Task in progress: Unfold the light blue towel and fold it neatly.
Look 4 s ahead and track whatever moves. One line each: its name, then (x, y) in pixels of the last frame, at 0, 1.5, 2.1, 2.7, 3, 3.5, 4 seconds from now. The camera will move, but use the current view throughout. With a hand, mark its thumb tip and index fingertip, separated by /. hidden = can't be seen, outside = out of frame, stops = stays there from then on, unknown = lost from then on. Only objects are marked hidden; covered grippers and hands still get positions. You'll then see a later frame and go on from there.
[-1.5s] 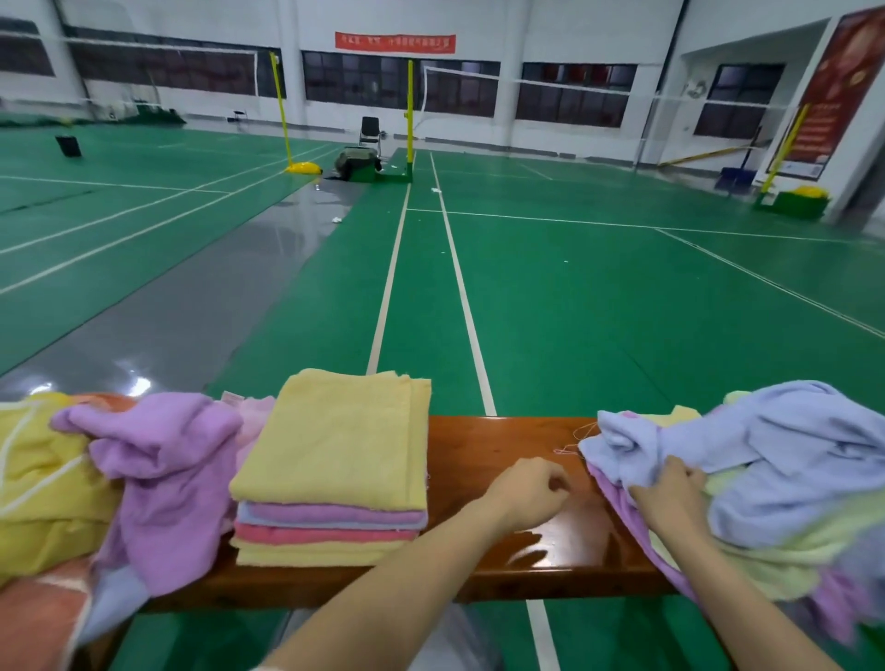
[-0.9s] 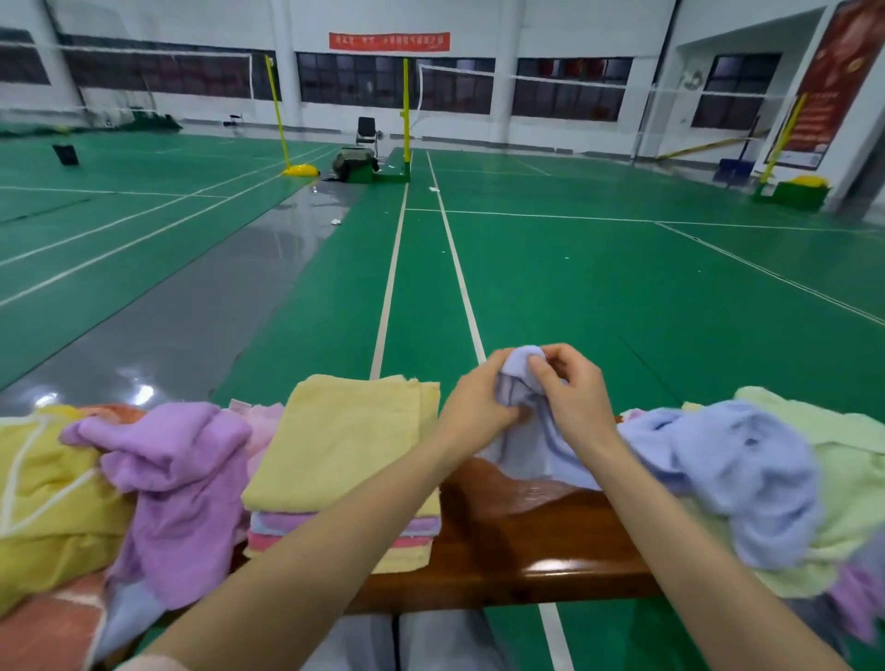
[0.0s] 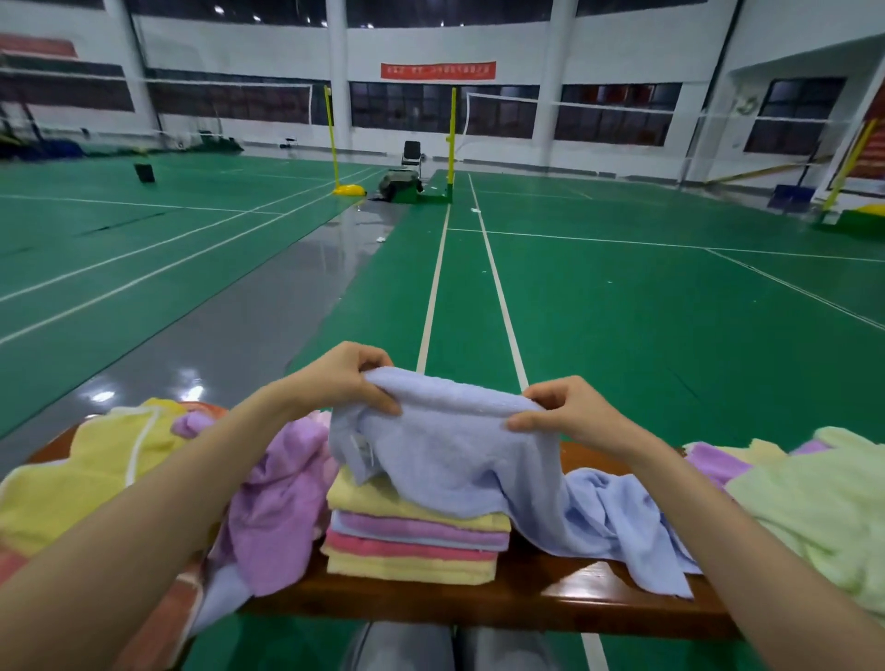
light blue towel: (505, 470) (576, 502) (501, 447) (513, 462) (512, 459) (511, 525) (525, 508)
left hand: (398, 414)/(391, 393) (425, 408)/(432, 405) (312, 311)/(310, 287) (293, 324)/(294, 313) (302, 333)/(307, 318) (348, 424)/(352, 423) (348, 431)/(312, 460)
right hand: (498, 429)/(517, 431) (453, 465)/(458, 427) (538, 426)/(537, 418) (555, 410)/(556, 420) (544, 390)/(554, 424) (427, 425)/(429, 427) (384, 472)/(388, 466)

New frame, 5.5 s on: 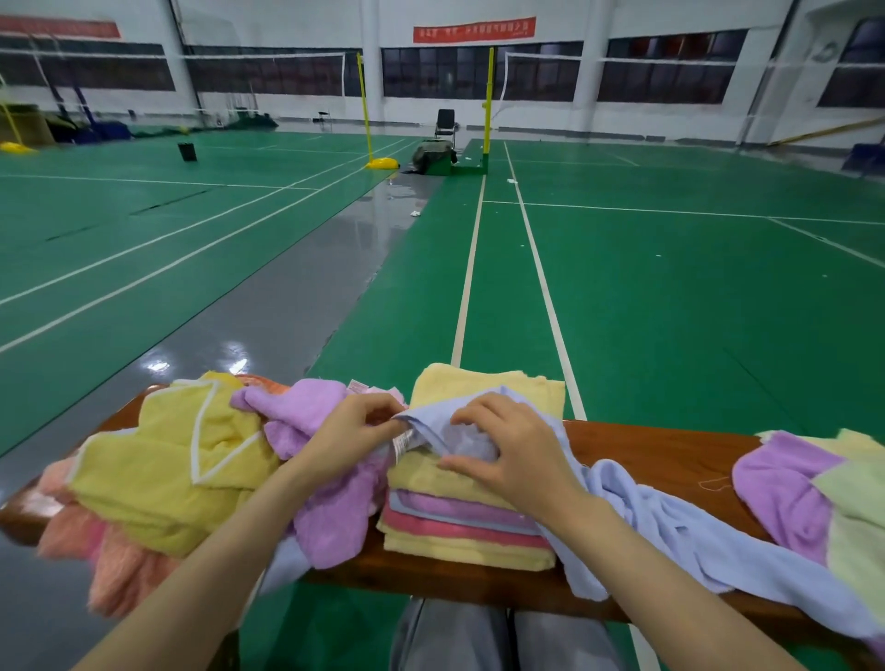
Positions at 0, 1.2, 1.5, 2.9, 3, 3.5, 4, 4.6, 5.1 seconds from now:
light blue towel: (588, 501) (551, 497) (529, 465) (517, 457) (509, 451) (499, 442) (515, 447) (520, 464) (488, 384)
left hand: (411, 424)/(417, 428) (404, 344)/(429, 338) (455, 318)/(444, 288) (477, 348)/(470, 353) (455, 336)/(449, 342) (402, 340)/(399, 335) (467, 291)/(472, 261) (512, 326)/(504, 298) (431, 125)/(467, 126)
right hand: (436, 451)/(453, 419) (492, 353)/(472, 352) (445, 386)/(448, 357) (509, 376)/(522, 370) (549, 375)/(542, 372) (624, 380)/(618, 379) (550, 358)/(522, 297) (482, 328)/(543, 349) (516, 365)/(542, 364)

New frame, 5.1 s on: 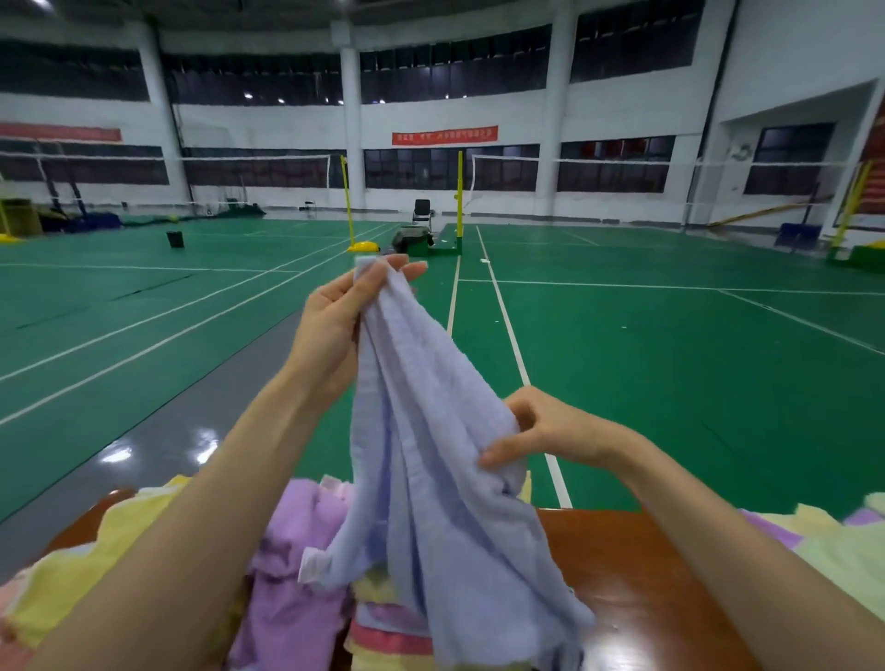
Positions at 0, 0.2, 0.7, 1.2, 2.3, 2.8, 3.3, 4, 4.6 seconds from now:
light blue towel: (442, 491) (421, 436) (448, 388) (470, 311) (456, 526) (456, 500) (454, 483) (461, 365) (479, 270)
left hand: (387, 272)/(416, 274) (339, 161)/(359, 164) (261, 93)/(286, 93) (303, 126)/(302, 108) (368, 469)/(379, 457) (446, 437)/(460, 426) (447, 411)/(420, 376) (412, 327)/(402, 329) (432, 197)/(433, 192)
right hand: (469, 470)/(496, 464) (491, 470)/(507, 455) (584, 389)/(601, 373) (636, 169)/(666, 159) (571, 474)/(563, 470) (461, 432)/(451, 417) (443, 405)/(426, 389) (490, 256)/(498, 264) (543, 189)/(563, 195)

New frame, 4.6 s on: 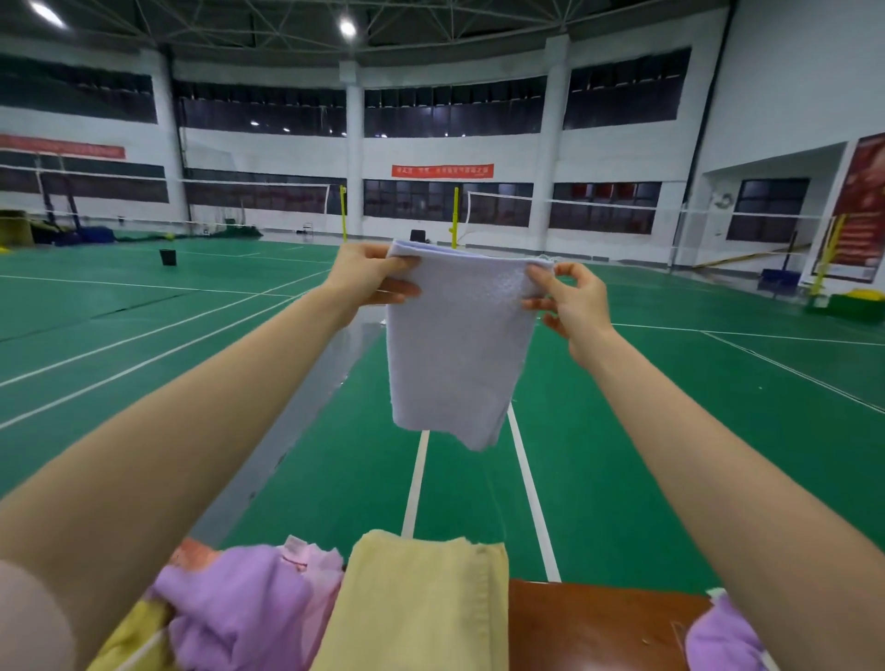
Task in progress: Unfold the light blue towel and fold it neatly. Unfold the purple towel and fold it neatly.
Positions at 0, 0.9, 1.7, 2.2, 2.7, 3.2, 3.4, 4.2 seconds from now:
light blue towel: (456, 343) outside (415, 652) (423, 653) (420, 632) outside stops
left hand: (414, 264)/(415, 257) outside (359, 558)/(333, 574) (371, 553)/(359, 537) (360, 537)/(345, 499) (402, 581)/(391, 531) (406, 579)/(395, 530) (418, 576)/(408, 531)
right hand: (525, 263)/(545, 271) outside/(532, 656) (466, 545)/(493, 544) (475, 561)/(493, 561) (479, 551)/(515, 520) (419, 593)/(421, 551) (425, 581)/(429, 539) (440, 581)/(443, 539)

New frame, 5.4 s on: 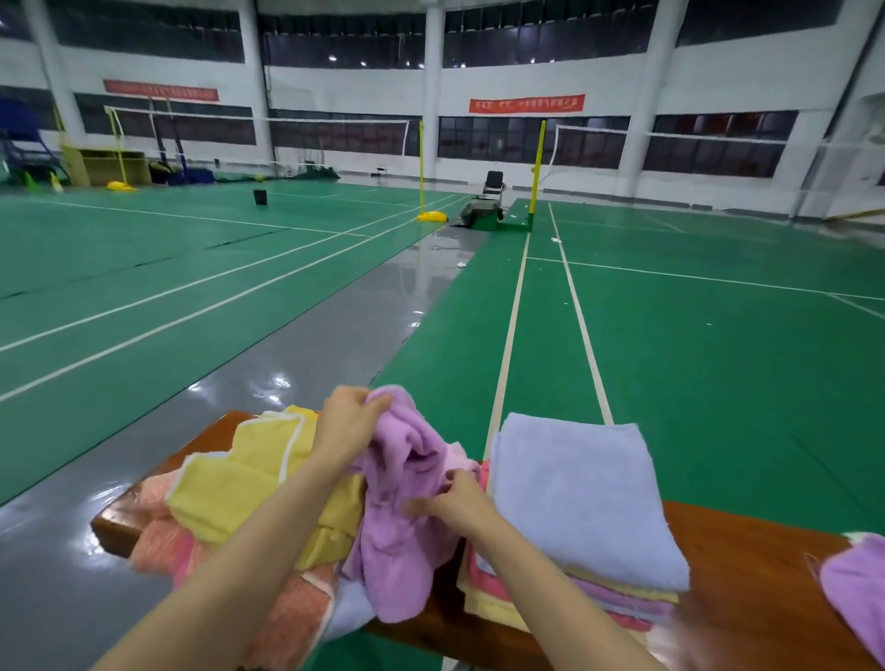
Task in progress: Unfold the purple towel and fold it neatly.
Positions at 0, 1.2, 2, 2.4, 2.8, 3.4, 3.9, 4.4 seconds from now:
purple towel: (398, 491) (620, 518) (628, 514) (652, 511) (671, 535) (683, 513) (675, 504) (692, 491)
left hand: (392, 396)/(385, 420) (520, 448)/(545, 420) (549, 451)/(564, 471) (533, 500)/(572, 491) (659, 481)/(662, 397) (685, 432)/(677, 429) (670, 384)/(681, 379) (679, 362)/(691, 368)
right hand: (400, 505)/(428, 480) (653, 503)/(671, 489) (704, 506)/(707, 503) (709, 417)/(706, 426) (659, 470)/(644, 414) (683, 432)/(687, 368) (702, 423)/(729, 397) (724, 385)/(745, 375)

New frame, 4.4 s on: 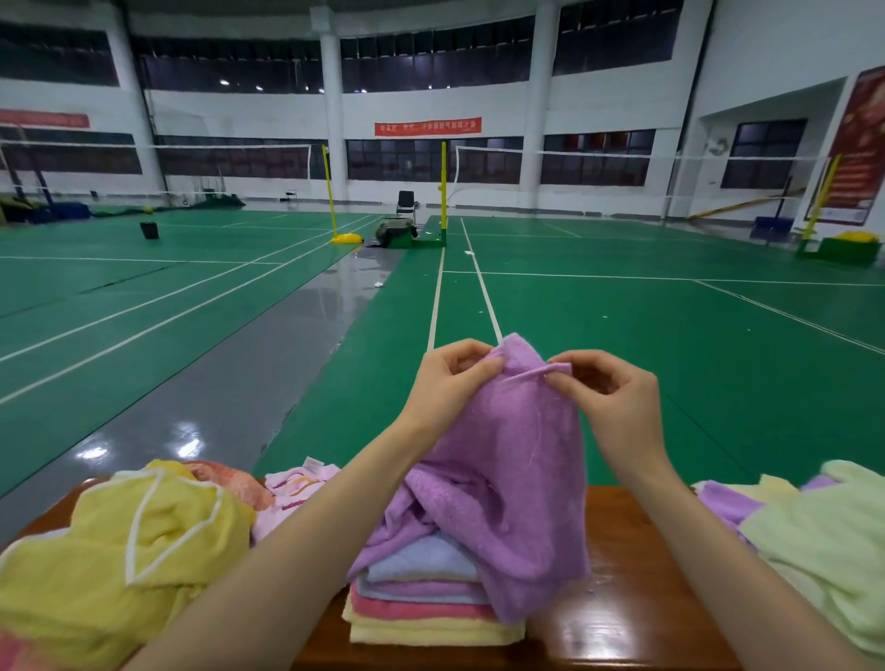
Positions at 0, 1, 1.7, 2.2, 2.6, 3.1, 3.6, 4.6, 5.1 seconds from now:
purple towel: (501, 477) (493, 405) (458, 374) (482, 227) (488, 370) (509, 348) (499, 318) (464, 365) (458, 487)
left hand: (504, 360)/(512, 364) (405, 396)/(388, 389) (322, 225)/(325, 219) (290, 32)/(300, 51) (389, 172)/(389, 178) (500, 170)/(524, 164) (453, 238)/(446, 233) (413, 293)/(406, 278) (404, 402)/(401, 404)
right hand: (539, 375)/(548, 365) (610, 206)/(621, 202) (633, 229)/(645, 230) (715, 75)/(698, 112) (593, 200)/(588, 220) (507, 138)/(507, 180) (551, 128)/(531, 133) (586, 278)/(538, 281) (532, 396)/(520, 401)

